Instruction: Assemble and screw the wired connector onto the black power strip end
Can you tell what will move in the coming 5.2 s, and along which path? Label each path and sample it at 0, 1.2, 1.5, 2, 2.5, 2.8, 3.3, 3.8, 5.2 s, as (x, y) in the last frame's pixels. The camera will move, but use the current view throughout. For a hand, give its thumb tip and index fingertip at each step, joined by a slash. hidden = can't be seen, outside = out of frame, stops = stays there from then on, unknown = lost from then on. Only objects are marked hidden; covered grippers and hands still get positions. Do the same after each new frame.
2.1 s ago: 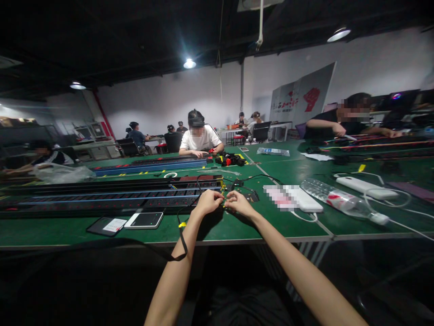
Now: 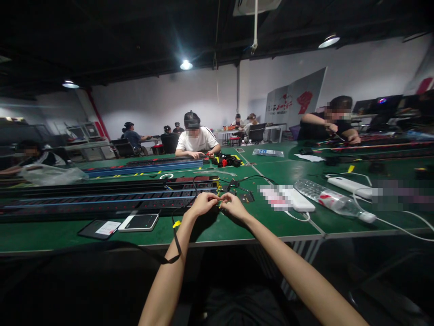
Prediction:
right hand: (221, 205)/(221, 201) (222, 206)/(224, 200) (224, 204)/(225, 196) (241, 204)/(235, 201) (236, 207)/(230, 206) (238, 208)/(234, 206) (237, 207)/(234, 207) (242, 213)/(238, 212) (228, 204)/(227, 204)

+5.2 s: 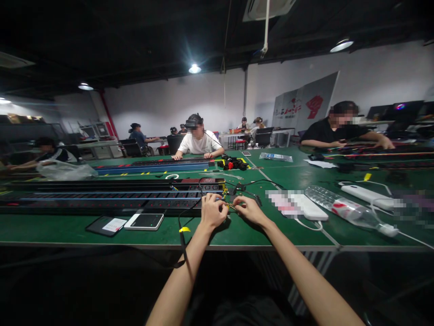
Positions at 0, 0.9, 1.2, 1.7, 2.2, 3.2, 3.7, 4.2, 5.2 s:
black end cap: hidden (257, 201) (257, 201) (257, 201) (253, 196) (251, 199) (252, 202) (236, 207) (236, 210)
right hand: (235, 207)/(233, 207) (232, 207)/(230, 205) (233, 207)/(231, 199) (228, 205)/(227, 198) (248, 193)/(245, 191) (253, 194)/(250, 191) (254, 191)/(254, 188) (241, 205)/(236, 199) (239, 211)/(231, 199)

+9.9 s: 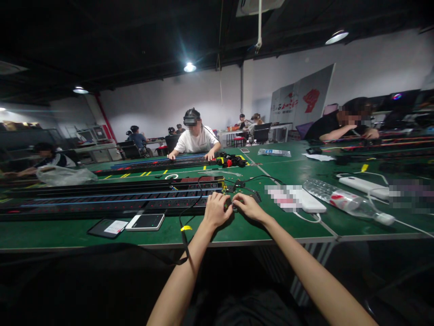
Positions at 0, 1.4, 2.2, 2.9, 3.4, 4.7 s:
right hand: (234, 201)/(233, 202) (233, 200)/(232, 200) (233, 201)/(232, 200) (232, 201)/(233, 195) (231, 201)/(233, 196) (244, 204)/(242, 205)

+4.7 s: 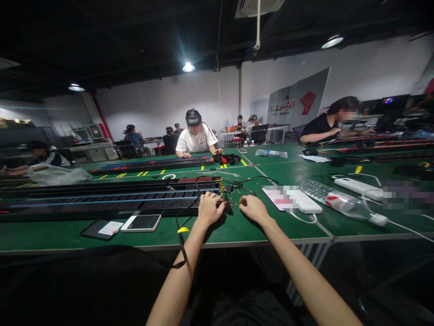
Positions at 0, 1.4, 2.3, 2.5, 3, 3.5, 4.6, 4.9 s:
right hand: (242, 205)/(240, 205) (229, 204)/(228, 202) stops

